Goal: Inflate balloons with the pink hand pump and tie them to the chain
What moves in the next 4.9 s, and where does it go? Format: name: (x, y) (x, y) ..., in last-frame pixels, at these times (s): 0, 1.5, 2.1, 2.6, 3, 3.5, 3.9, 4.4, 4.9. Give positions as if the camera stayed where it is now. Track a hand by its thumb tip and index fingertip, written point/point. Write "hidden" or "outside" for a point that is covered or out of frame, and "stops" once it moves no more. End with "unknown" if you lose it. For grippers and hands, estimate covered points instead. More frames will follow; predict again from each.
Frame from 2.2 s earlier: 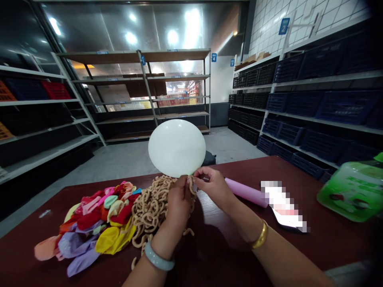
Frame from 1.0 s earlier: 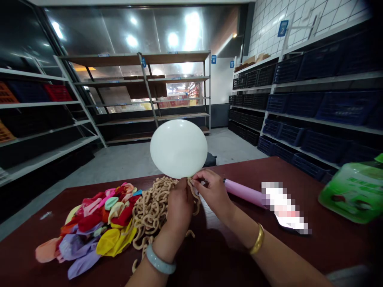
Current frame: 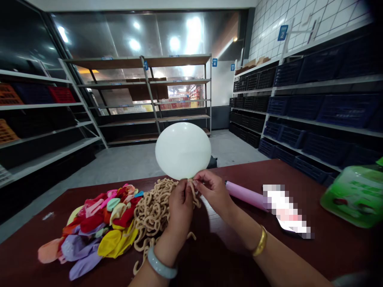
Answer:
white balloon: (183, 150) (184, 149) (171, 154) (147, 179) hidden hidden hidden hidden hidden
red balloon: (125, 218) (125, 218) (125, 218) (124, 221) (153, 179) (196, 176) (190, 186) (157, 176) (148, 179)
pink hand pump: (244, 195) (244, 195) (244, 195) (244, 195) (244, 195) (244, 195) (244, 195) (217, 174) (195, 194)
tan chain link: (192, 188) (192, 185) (184, 167) hidden hidden hidden hidden hidden hidden
left hand: (190, 185)/(194, 186) (193, 183)/(198, 186) (180, 180)/(185, 180) (171, 190)/(177, 184) (154, 180)/(140, 173) (195, 184)/(194, 180) (196, 182)/(200, 182) (157, 174)/(160, 170) (152, 173)/(155, 169)
right hand: (194, 182)/(195, 182) (193, 179)/(195, 184) (182, 158)/(184, 163) (163, 178)/(168, 173) (149, 173)/(152, 173) (192, 173)/(190, 173) (225, 178)/(227, 176) (215, 182)/(217, 170) (191, 201)/(193, 186)

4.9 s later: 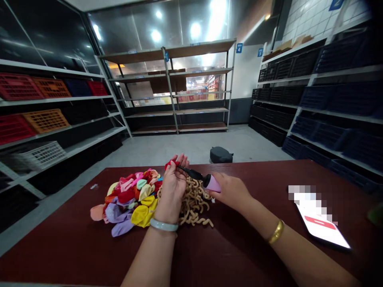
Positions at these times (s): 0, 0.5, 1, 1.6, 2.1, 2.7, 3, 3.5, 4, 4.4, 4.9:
red balloon: (169, 165) (177, 164) (184, 165) (185, 163) (187, 164) (186, 163) (187, 165) (183, 164) (185, 168) (150, 155) (139, 165)
pink hand pump: (213, 184) (217, 183) (221, 182) (223, 182) (226, 182) (226, 186) (226, 185) (226, 189) (225, 190) (217, 191) (219, 189)
left hand: (174, 160)/(177, 156) (181, 161)/(184, 160) (190, 160)/(192, 163) (194, 163)/(193, 160) (200, 164)/(200, 163) (197, 163)/(197, 162) (200, 163)/(200, 162) (191, 160)/(198, 159) (200, 164)/(202, 169) (174, 158)/(174, 165) (165, 161)/(165, 168)
right hand: (209, 190)/(212, 177) (213, 189)/(216, 176) (217, 188)/(219, 176) (219, 189)/(220, 177) (220, 190)/(221, 181) (220, 192)/(218, 184) (219, 192)/(220, 182) (219, 194)/(217, 187) (216, 197)/(215, 186) (215, 203)/(215, 188) (218, 196)/(218, 183)

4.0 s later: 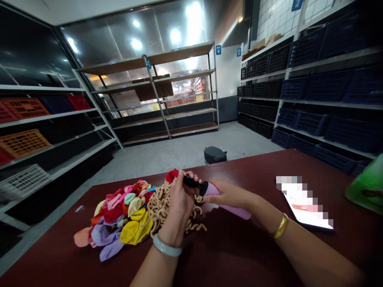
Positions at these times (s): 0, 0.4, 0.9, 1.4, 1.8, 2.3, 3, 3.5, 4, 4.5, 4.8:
red balloon: (172, 175) (134, 168) (123, 180) (144, 174) (100, 186) (138, 175) (105, 186) (138, 178) (92, 191) (135, 184) (111, 177)
pink hand pump: (214, 192) (207, 194) (209, 191) (202, 193) (205, 195) (201, 196) (208, 193) (202, 193) (210, 193) (205, 196) (205, 193)
left hand: (184, 170)/(187, 175) (157, 168)/(159, 174) (149, 172)/(151, 179) (168, 170)/(171, 177) (130, 172)/(133, 177) (172, 172)/(179, 179) (142, 173)/(145, 178) (172, 172)/(176, 178) (134, 174)/(139, 179) (174, 175)/(182, 182) (155, 173)/(163, 179)
right hand: (205, 201)/(204, 189) (206, 207)/(204, 191) (208, 199)/(208, 186) (199, 203)/(201, 187) (204, 205)/(203, 189) (198, 207)/(200, 191) (208, 203)/(208, 190) (202, 205)/(202, 190) (209, 202)/(205, 188) (202, 205)/(201, 188) (202, 203)/(200, 185)

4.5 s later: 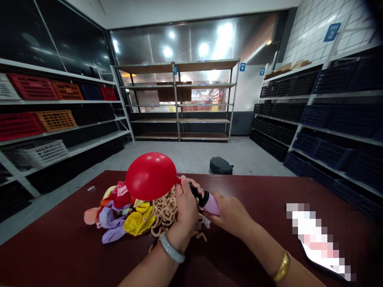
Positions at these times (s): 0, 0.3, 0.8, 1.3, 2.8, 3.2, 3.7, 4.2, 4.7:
red balloon: (151, 176) (135, 165) (123, 178) (139, 171) (99, 179) (119, 173) (130, 164) (120, 172) (139, 170)
pink hand pump: (211, 204) (212, 202) (215, 198) (211, 201) (214, 200) (214, 201) (211, 200) (217, 197) (211, 200)
left hand: (187, 176)/(192, 184) (171, 171)/(177, 178) (165, 170)/(170, 175) (184, 174)/(188, 180) (145, 167)/(150, 173) (176, 172)/(180, 179) (176, 171)/(179, 176) (167, 168)/(169, 175) (188, 172)/(190, 179)
right hand: (207, 212)/(208, 195) (207, 211)/(207, 192) (212, 206)/(213, 189) (204, 210)/(207, 190) (208, 209)/(209, 189) (206, 210)/(209, 189) (203, 211)/(210, 194) (214, 206)/(221, 195) (205, 210)/(212, 197)

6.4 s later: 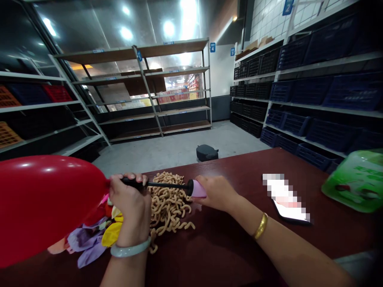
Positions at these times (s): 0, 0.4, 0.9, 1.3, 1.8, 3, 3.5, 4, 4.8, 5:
red balloon: (45, 207) (88, 191) (48, 174) (52, 207) (78, 197) (81, 192) (46, 170) (79, 176) (43, 168) (50, 213)
left hand: (124, 173)/(125, 177) (162, 174)/(170, 180) (128, 172)/(129, 176) (133, 175)/(134, 179) (162, 173)/(169, 180) (163, 173)/(169, 179) (124, 168)/(124, 173) (154, 171)/(160, 176) (119, 170)/(122, 173) (125, 170)/(130, 174)

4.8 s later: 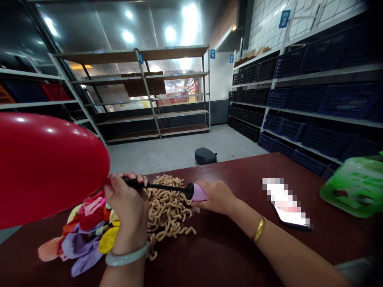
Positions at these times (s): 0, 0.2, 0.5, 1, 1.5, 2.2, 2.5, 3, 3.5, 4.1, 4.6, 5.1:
red balloon: (47, 169) (51, 215) (76, 177) (55, 214) (48, 189) (99, 178) (95, 184) (86, 177) (148, 141) (213, 143) (208, 141) (203, 142)
pink hand pump: (198, 192) (201, 191) (199, 193) (195, 194) (199, 193) (199, 193) (197, 196) (210, 181) (232, 184) (247, 197) stops
left hand: (123, 172)/(125, 175) (129, 172)/(133, 177) (161, 174)/(166, 180) (150, 173)/(156, 177) (123, 174)/(128, 180) (165, 176)/(168, 182) (165, 177)/(168, 182) (146, 176)/(149, 176) (171, 175)/(171, 184) (207, 186)/(207, 198) (206, 185)/(207, 190) (206, 184)/(205, 186)
right hand: (192, 204)/(196, 187) (195, 202)/(199, 186) (192, 204)/(198, 188) (189, 206)/(194, 189) (193, 204)/(199, 189) (192, 205)/(194, 181) (194, 203)/(187, 184) (206, 186)/(204, 172) (212, 180)/(212, 175) (204, 183)/(200, 183) (204, 182)/(205, 182) (203, 181)/(205, 184)

